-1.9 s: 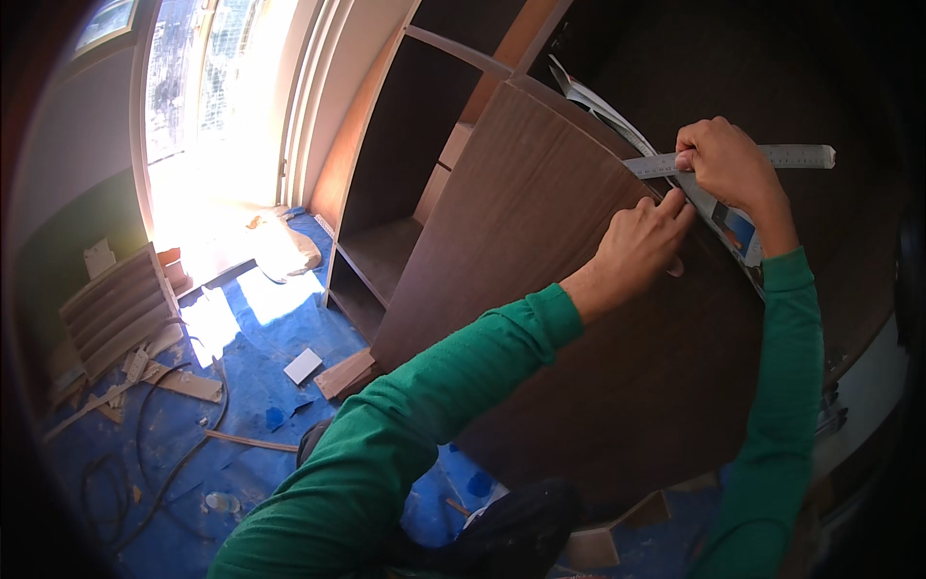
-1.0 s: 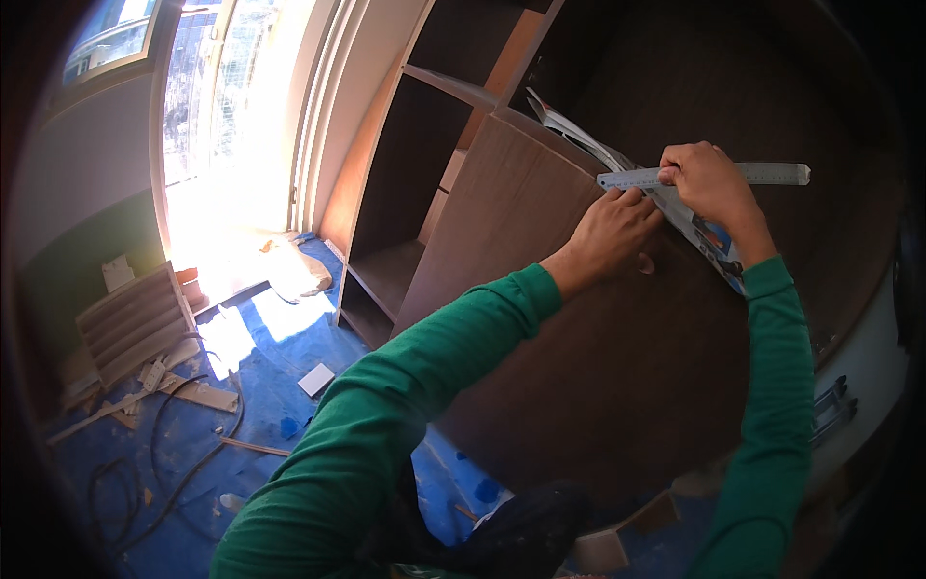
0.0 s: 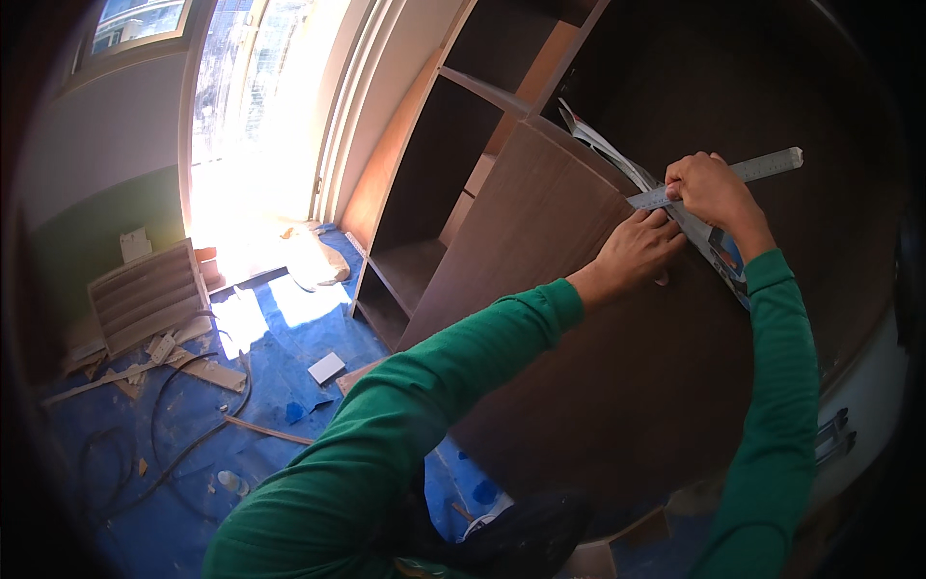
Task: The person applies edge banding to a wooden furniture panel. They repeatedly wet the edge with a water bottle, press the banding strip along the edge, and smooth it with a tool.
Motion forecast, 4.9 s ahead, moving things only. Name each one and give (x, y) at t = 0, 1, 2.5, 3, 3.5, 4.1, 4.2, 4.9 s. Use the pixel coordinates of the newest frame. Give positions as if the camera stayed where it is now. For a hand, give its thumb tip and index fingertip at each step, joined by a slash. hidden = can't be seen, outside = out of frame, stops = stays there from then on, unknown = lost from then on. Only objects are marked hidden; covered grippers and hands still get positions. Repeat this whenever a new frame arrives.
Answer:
steel ruler: (718, 177) (727, 186) (723, 207) (694, 202) (663, 199) (717, 208) (720, 207) (713, 199)
clear plastic water bottle with blue label: (233, 483) (233, 483) (233, 483) (232, 491) (231, 496) (352, 270) (426, 208) (535, 151)
left hand: (664, 279)/(676, 239) (675, 288)/(699, 260) (670, 301)/(704, 272) (311, 440)/(298, 411) (256, 498)/(215, 480) (363, 297)/(343, 252) (440, 235)/(424, 193) (575, 186)/(571, 146)
right hand: (673, 182)/(674, 189) (681, 192)/(682, 208) (668, 193)/(674, 203) unknown

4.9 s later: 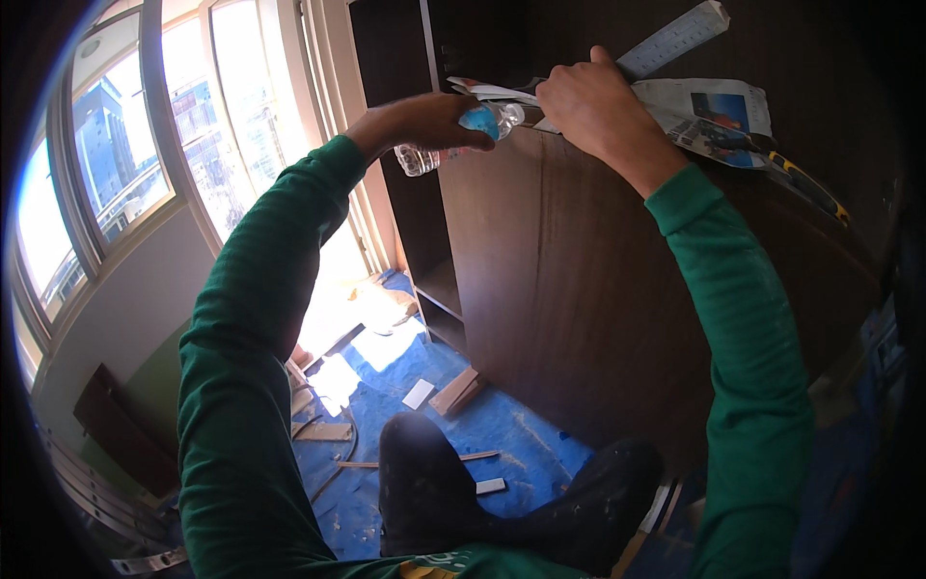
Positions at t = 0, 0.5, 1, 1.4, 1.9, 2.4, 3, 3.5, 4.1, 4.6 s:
clear plastic water bottle with blue label: (456, 136) (456, 129) (459, 125) (457, 126) (461, 125) (460, 124) (444, 126) (442, 125) (441, 127) (374, 328)
left hand: (489, 147)/(480, 112) (488, 147)/(480, 107) (483, 148)/(482, 99) (478, 148)/(479, 100) (486, 150)/(491, 97) (481, 149)/(486, 99) (465, 148)/(472, 98) (463, 148)/(472, 97) (464, 149)/(472, 98) (391, 349)/(373, 326)
right hand: (561, 105)/(565, 113) (562, 107)/(562, 111) (564, 109)/(562, 111) (565, 106)/(565, 111) (574, 104)/(572, 111) (573, 102)/(572, 109) (583, 104)/(577, 108) (573, 97)/(573, 105) (583, 100)/(577, 103) (582, 96)/(595, 105)

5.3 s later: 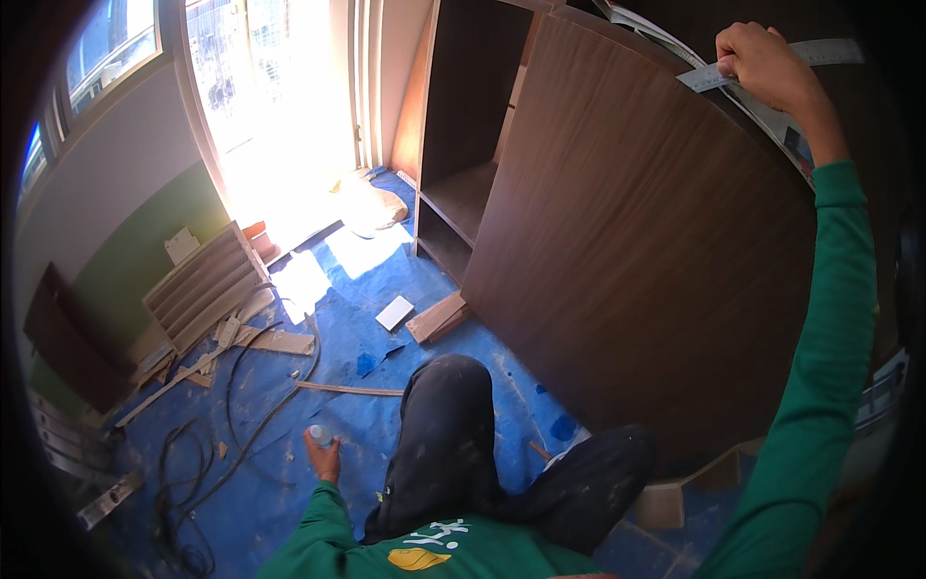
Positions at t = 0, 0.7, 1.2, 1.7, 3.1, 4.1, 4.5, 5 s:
steel ruler: (774, 59) (784, 72) (784, 104) (775, 82) (775, 90) (776, 86) (770, 77) (759, 86)
left hand: (338, 438)/(315, 425) (434, 375)/(416, 334) (738, 183)/(742, 122) (740, 182)/(744, 137) (736, 179)/(736, 135) (745, 181)/(743, 139) (739, 180)/(737, 139) (734, 179)/(739, 125)
right hand: (725, 55)/(739, 67) (719, 67)/(730, 74) (729, 81)/(741, 90) (718, 57)/(733, 68) (711, 73)/(719, 81) (706, 72)/(716, 77) (711, 54)/(730, 68) (697, 59)/(711, 64)

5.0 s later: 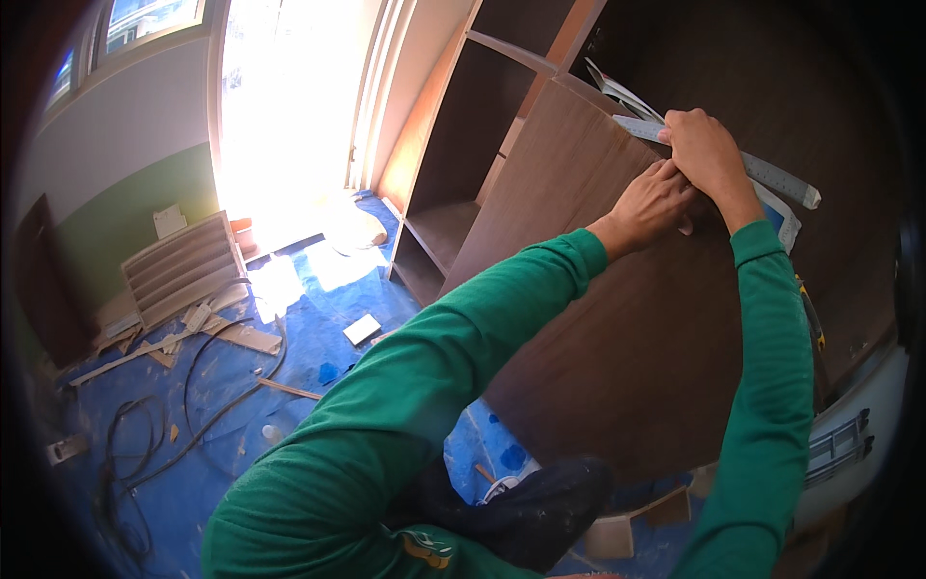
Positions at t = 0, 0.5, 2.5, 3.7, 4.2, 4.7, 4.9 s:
steel ruler: (719, 155) (716, 145) (689, 136) (719, 146) stops
clear plastic water bottle with blue label: (273, 436) (273, 436) (273, 436) (552, 96) (580, 98) (590, 106) (591, 103)
left hand: (688, 233)/(698, 187) (692, 237)/(696, 199) (304, 470)/(256, 446) (540, 119)/(537, 71) (576, 123)/(576, 82) (578, 133)/(590, 93) (577, 131)/(592, 93)
right hand: (669, 131)/(680, 136) (667, 124)/(679, 130) (679, 133)/(684, 130) (656, 141)/(648, 146) stops

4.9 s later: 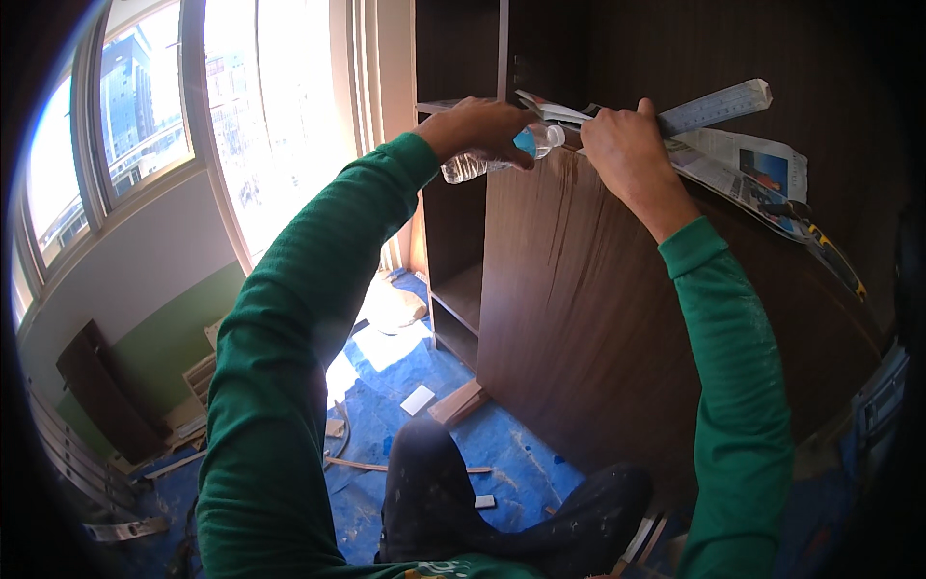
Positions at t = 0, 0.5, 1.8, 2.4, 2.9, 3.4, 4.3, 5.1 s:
clear plastic water bottle with blue label: (501, 152) (508, 151) (500, 146) (501, 143) (490, 143) (491, 144) (468, 133) (473, 134)
left hand: (528, 171)/(535, 124) (534, 172)/(543, 123) (521, 168)/(536, 121) (516, 165)/(538, 118) (504, 161)/(523, 116) (500, 162)/(520, 115) (474, 149)/(494, 107) (480, 147)/(497, 118)
right hand: (601, 144)/(601, 153) (604, 145)/(602, 150) (609, 141)/(607, 148) (609, 139)/(607, 147) (611, 139)/(610, 145) (611, 139)/(610, 145) (618, 137)/(612, 141) (603, 134)/(611, 133)

